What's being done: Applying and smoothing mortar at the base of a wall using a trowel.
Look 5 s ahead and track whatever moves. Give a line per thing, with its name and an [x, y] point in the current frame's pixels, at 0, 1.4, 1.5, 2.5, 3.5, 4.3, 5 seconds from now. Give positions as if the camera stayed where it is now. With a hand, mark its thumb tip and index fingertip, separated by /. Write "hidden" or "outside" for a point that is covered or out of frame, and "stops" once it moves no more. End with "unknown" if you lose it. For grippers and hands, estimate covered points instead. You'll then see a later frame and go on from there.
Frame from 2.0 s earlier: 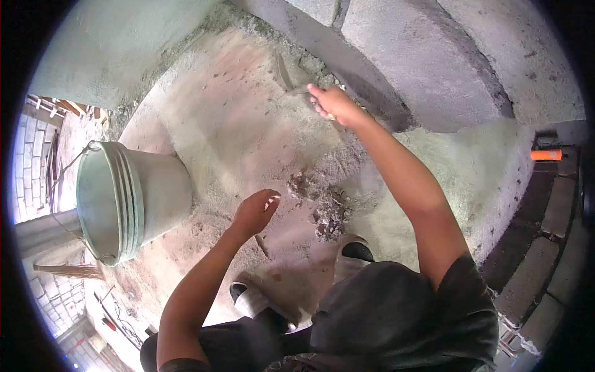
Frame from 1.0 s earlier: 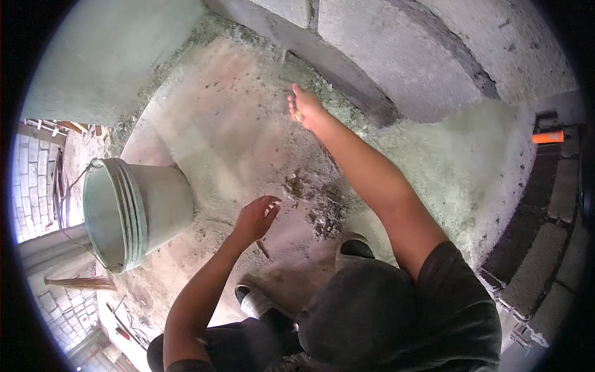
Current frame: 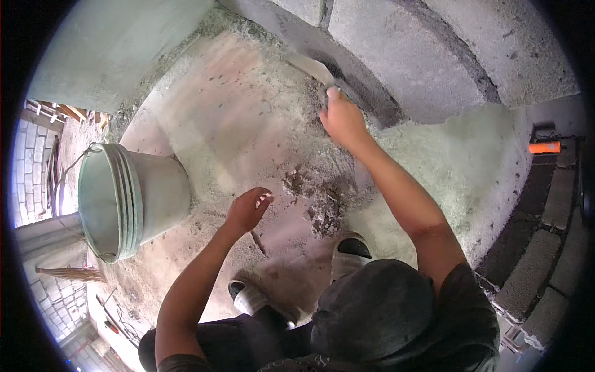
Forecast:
metal trowel: [318, 74] [304, 76] [303, 75] [293, 94] [308, 103] [321, 117] [351, 108]
right hand: [325, 107]/[332, 92] [314, 112]/[324, 102] [314, 105]/[324, 98] [316, 114]/[326, 111] [316, 130]/[321, 123] [324, 143]/[333, 135] [349, 137]/[359, 135]

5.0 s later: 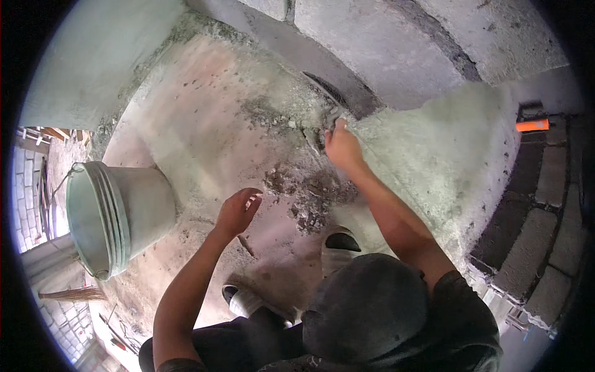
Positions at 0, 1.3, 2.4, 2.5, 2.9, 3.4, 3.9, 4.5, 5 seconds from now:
metal trowel: [325, 100] [298, 124] [281, 110] [291, 100] [283, 109] [327, 121] [332, 131] [313, 145] [325, 134]
right hand: [326, 130]/[337, 127] [311, 151]/[323, 140] [314, 119]/[326, 118] [317, 113]/[330, 114] [311, 118]/[325, 119] [341, 158]/[349, 148] [332, 168]/[340, 156] [327, 174]/[337, 164] [333, 169]/[343, 160]

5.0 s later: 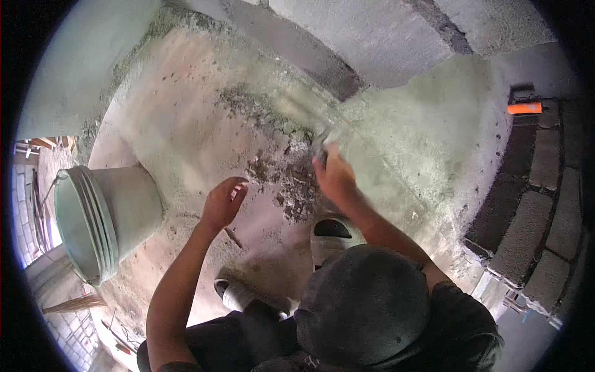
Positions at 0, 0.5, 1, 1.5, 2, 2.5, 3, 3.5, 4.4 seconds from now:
metal trowel: [309, 119] [302, 76] [296, 70] [301, 73] [297, 86] [296, 83] [272, 67] [262, 83] [309, 110]
left hand: [244, 186]/[244, 179] [247, 187]/[247, 180] [245, 188]/[244, 182] [246, 187]/[247, 180] [248, 189]/[248, 182] [245, 188]/[245, 181] [245, 189]/[245, 182] [244, 193]/[244, 186] [168, 187]/[170, 173]
right hand: [318, 155]/[328, 145] [305, 111]/[316, 100] [298, 106]/[307, 96] [308, 114]/[317, 104] [301, 120]/[311, 110] [301, 116]/[311, 106] [280, 89]/[289, 78] [276, 105]/[283, 92] [309, 134]/[319, 114]

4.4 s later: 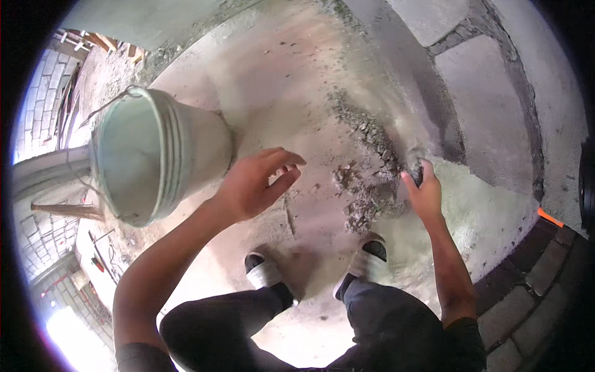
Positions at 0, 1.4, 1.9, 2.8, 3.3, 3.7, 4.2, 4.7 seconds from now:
metal trowel: [412, 153] [364, 327] [376, 349] [468, 358] [285, 213] [218, 93] [277, 33] [309, 19]
white plastic bucket: [158, 154] [161, 151] [155, 165] [333, 265] [288, 61] stops
left hand: [288, 171]/[294, 159] [96, 140]/[91, 142] [108, 162]/[123, 179] [346, 330]/[329, 307] [82, 203]/[86, 198] [75, 140]/[82, 136] [157, 12]/[175, 9] [171, 11]/[189, 12]
right hand: [404, 173]/[417, 160] [350, 371]/[344, 367] outside outside [216, 303]/[245, 303] [211, 121]/[240, 127] [296, 41]/[316, 44] [320, 29]/[340, 30]

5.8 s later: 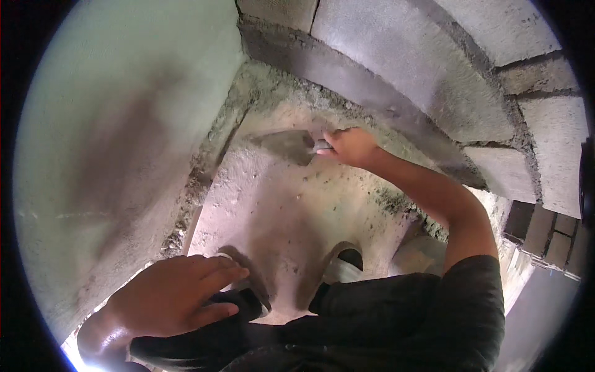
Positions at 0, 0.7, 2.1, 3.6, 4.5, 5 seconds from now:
metal trowel: [291, 147] [290, 151] [307, 130] [350, 158] [334, 138] [364, 172]
left hand: [238, 310]/[239, 272] [252, 308]/[256, 276] [260, 300]/[263, 265] [264, 306]/[266, 269] [258, 295]/[261, 261] [232, 301]/[236, 260]
right hand: [323, 147]/[334, 132] [326, 148]/[336, 132] [326, 144]/[334, 161] [368, 178]/[368, 195] [365, 145]/[380, 145] [386, 191]/[387, 207]

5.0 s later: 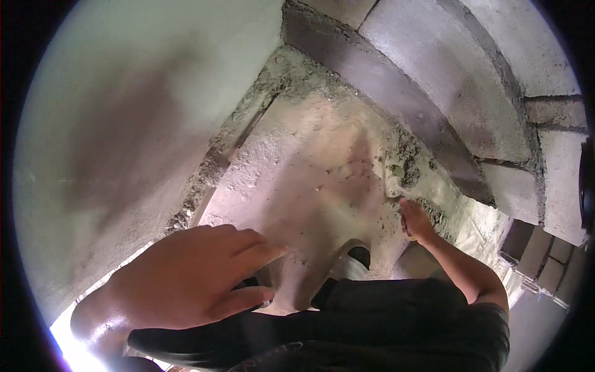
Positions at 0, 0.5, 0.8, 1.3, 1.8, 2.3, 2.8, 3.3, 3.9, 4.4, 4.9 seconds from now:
metal trowel: [383, 174] [288, 132] [294, 138] [288, 147] [309, 107] [298, 125] [307, 108] [304, 110] [303, 108] [311, 102] [299, 118]
left hand: [269, 289]/[272, 246] [245, 245]/[244, 222] [241, 202]/[239, 185] [236, 157]/[238, 132] [213, 131]/[221, 111] [212, 129]/[222, 106] [213, 130]/[223, 107] [213, 129]/[221, 108] [213, 131]/[219, 113] [212, 130]/[220, 110] [214, 136]/[220, 111]
right hand: [402, 194]/[400, 211] [318, 132]/[328, 121] [320, 135]/[333, 121] [320, 135]/[331, 118] [333, 116]/[349, 107] [327, 122]/[342, 109] [336, 109]/[347, 96] [332, 111]/[343, 99] [331, 112]/[344, 100] [334, 109]/[347, 99] [331, 120]/[343, 107]

